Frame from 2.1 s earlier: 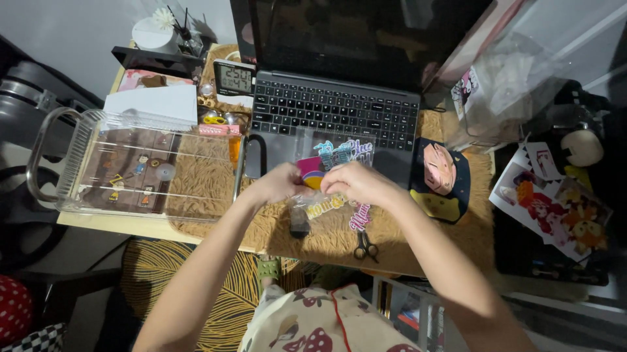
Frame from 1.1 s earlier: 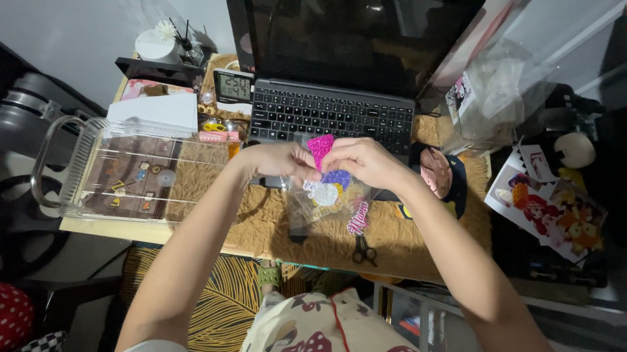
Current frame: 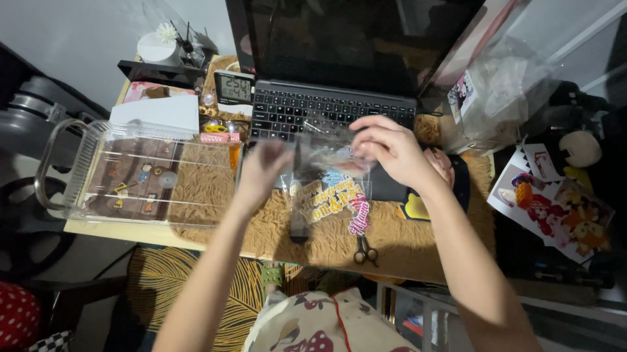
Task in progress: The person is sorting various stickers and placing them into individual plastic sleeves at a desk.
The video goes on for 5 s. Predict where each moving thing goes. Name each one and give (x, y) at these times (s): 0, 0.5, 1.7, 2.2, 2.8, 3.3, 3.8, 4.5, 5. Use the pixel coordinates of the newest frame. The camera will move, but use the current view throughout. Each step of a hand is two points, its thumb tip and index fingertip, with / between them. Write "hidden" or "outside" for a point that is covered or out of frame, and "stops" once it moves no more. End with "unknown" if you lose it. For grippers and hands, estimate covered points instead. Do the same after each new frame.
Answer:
clear sleeve with pink and purple glitter cutouts: (331, 156) (346, 187) (342, 193) (334, 179) (321, 160) (322, 165) (326, 159) (337, 150) (334, 157)
black round cutout: (299, 235) (299, 235) (332, 171) (306, 152) (295, 147) (301, 149) (306, 183) (320, 169) (309, 172)
left hand: (290, 156)/(279, 146) (302, 194)/(296, 187) (335, 175)/(337, 171) (312, 154)/(315, 146) (296, 133)/(298, 131) (299, 139)/(301, 136) (298, 141)/(302, 140) (301, 122)/(285, 109) (308, 129)/(304, 125)
right hand: (366, 140)/(352, 137) (375, 169)/(375, 165) (352, 162)/(351, 161) (343, 134)/(346, 121) (334, 147)/(325, 147) (338, 145)/(327, 146) (339, 148)/(326, 142) (371, 132)/(398, 110) (369, 133)/(368, 128)

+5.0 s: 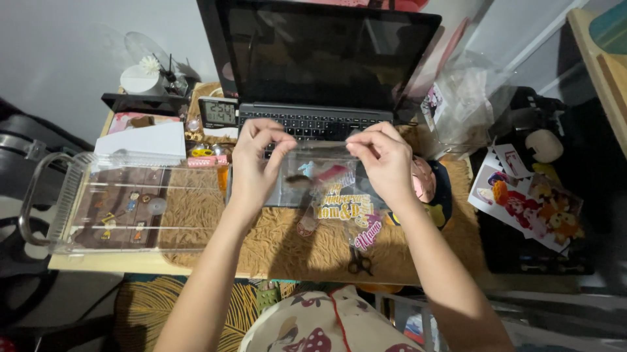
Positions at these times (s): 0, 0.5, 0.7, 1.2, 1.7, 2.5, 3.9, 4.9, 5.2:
clear sleeve with pink and purple glitter cutouts: (319, 164) (168, 208) (153, 210) (159, 209) (164, 212) (172, 215) hidden (215, 201) (215, 201)
black round cutout: (298, 180) (159, 230) (153, 228) (175, 226) (188, 211) stops
small orange bottle: (222, 178) (222, 178) hidden hidden hidden (275, 205) (318, 219) stops
left hand: (294, 141)/(290, 137) (149, 148)/(142, 149) (140, 170)/(131, 163) (116, 219)/(100, 212) (122, 209)/(120, 208) (188, 211)/(191, 206) (378, 284)/(377, 282) (366, 281)/(367, 283) (365, 241)/(367, 229)
right hand: (351, 142)/(350, 137) (219, 172)/(208, 176) (194, 182)/(183, 181) (197, 174)/(200, 169) (224, 170)/(232, 166) (264, 215)/(269, 187) (404, 279)/(405, 272) (414, 290)/(416, 285) (418, 226)/(427, 215)

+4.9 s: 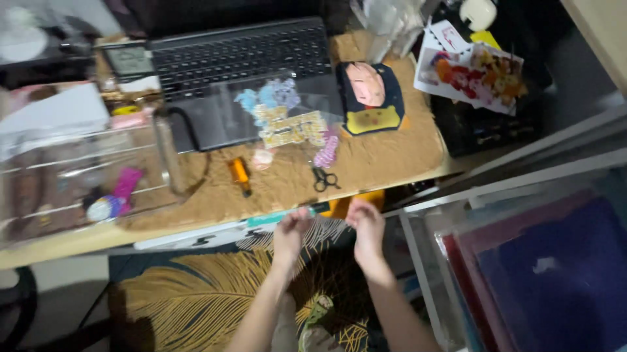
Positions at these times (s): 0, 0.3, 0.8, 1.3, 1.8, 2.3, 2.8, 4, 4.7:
sleeved pink lettering sticker: (327, 150) (327, 150) (306, 137) (97, 170) (104, 199) (104, 199) hidden hidden hidden
sleeved gold lettering sticker: (291, 127) (291, 127) (291, 127) (292, 134) (212, 50) (108, 176) (127, 173) (114, 161) (114, 161)
sleeved blue lettering sticker: (258, 100) (258, 100) (258, 100) (258, 100) (258, 100) (258, 100) (258, 100) (251, 105) (121, 156)
left hand: (303, 216)/(307, 219) (286, 176)/(287, 165) (276, 141)/(265, 132) (75, 164)/(45, 141) (92, 191)/(74, 165) (91, 184)/(70, 165) (97, 188)/(82, 165) (257, 125)/(254, 120) (127, 191)/(123, 162)
right hand: (355, 211)/(355, 205) (342, 148)/(349, 135) (315, 130)/(317, 128) (308, 130)/(324, 118) (238, 67)/(248, 65) (126, 177)/(144, 155) (146, 189)/(141, 151) (291, 135)/(291, 126) (148, 191)/(131, 168)

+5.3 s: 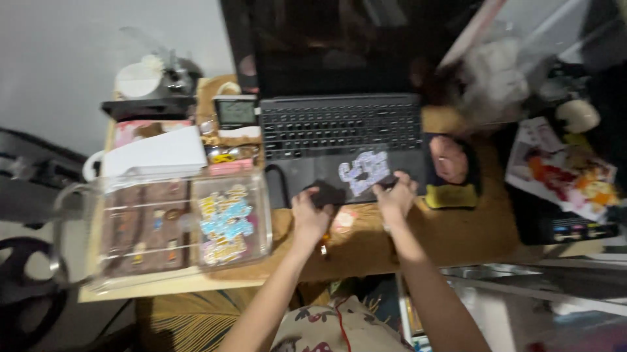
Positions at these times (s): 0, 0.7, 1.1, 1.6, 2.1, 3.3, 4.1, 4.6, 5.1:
sleeved purple lettering sticker: (363, 172) (346, 181) (276, 170) (232, 228) stops
clear box of plastic sleeves: (493, 86) (493, 86) (493, 86) (493, 86) (493, 86) (483, 90) (520, 85) (498, 106) (428, 190)
left hand: (328, 206)/(318, 190) (352, 198)/(352, 193) (253, 195)/(241, 167) (218, 248)/(220, 207) (213, 253)/(214, 192) (463, 119)/(458, 106) (493, 99)/(491, 107) (458, 111)/(458, 121) (396, 186)/(403, 183)
right hand: (376, 188)/(398, 174) (373, 197)/(375, 179) (279, 224)/(273, 214) (235, 249)/(221, 209) (246, 218)/(246, 202) (559, 97)/(568, 88) (545, 161)/(554, 166) (444, 205)/(446, 208) (479, 204)/(464, 199)

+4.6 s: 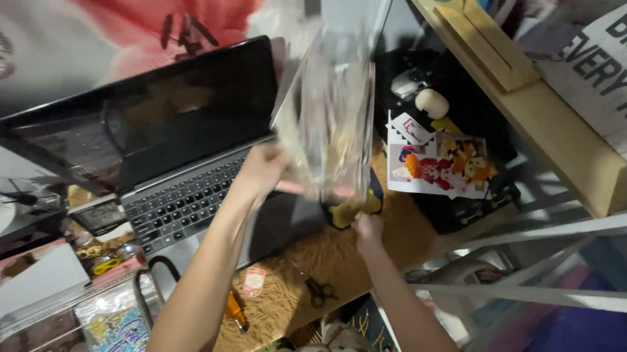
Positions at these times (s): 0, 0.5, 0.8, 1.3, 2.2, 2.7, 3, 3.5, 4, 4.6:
clear box of plastic sleeves: (325, 132) (318, 221) (361, 247) (363, 239) (362, 228) stops
sleeved flamingo sticker: hidden hidden hidden hidden (364, 261) (384, 269) (373, 248) (300, 233) (209, 229) (213, 240)
left hand: (289, 153)/(298, 159) (270, 241)/(279, 233) (309, 239)/(319, 239) (307, 236)/(318, 224) (332, 260)/(333, 245) (367, 285)/(360, 272) (337, 238)/(344, 237) (279, 266)/(263, 249) (196, 257)/(184, 252) (225, 277)/(210, 262)
right hand: (359, 214)/(361, 217) (375, 209)/(366, 207) (420, 249)/(400, 233) (407, 265)/(425, 254) (396, 239)/(403, 226) (404, 238)/(405, 233) (403, 236)/(403, 220) (322, 239)/(322, 235) (258, 263)/(250, 241) (259, 243)/(258, 238)

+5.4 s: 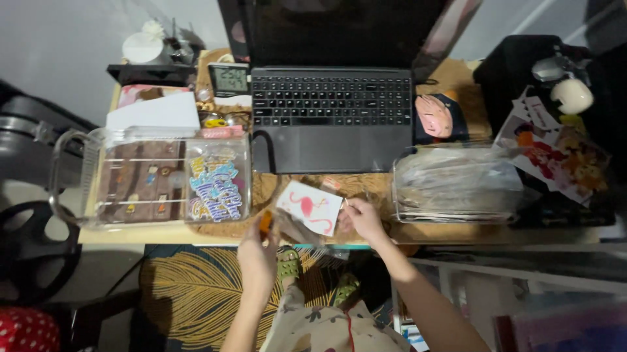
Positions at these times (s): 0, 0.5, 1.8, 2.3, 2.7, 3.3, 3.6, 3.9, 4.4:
small orange bottle: (265, 223) (278, 196) (290, 175) stops
small pink tag sticker: (331, 184) (325, 190) (351, 183) stops
empty clear plastic sleeve: hidden hidden (500, 173) (349, 139) (331, 131) (352, 139) (352, 139) (352, 139) hidden
empty clear plastic sleeve: hidden hidden hidden hidden hidden (464, 158) (471, 164) (484, 155) (335, 100)
left hand: (275, 231)/(260, 216) (283, 205)/(281, 191) (451, 168)/(449, 167) (324, 168)/(317, 158) (299, 148)/(293, 137) (431, 156)/(437, 146) (451, 166)/(434, 154) (437, 168)/(413, 139) (309, 126)/(307, 116)
right hand: (344, 206)/(340, 208) (326, 200)/(330, 185) (515, 198)/(569, 190) (414, 175)/(427, 151) (446, 167)/(447, 150) (496, 161)/(513, 145) (514, 182)/(532, 172) (550, 160)/(576, 136) (390, 118)/(390, 102)

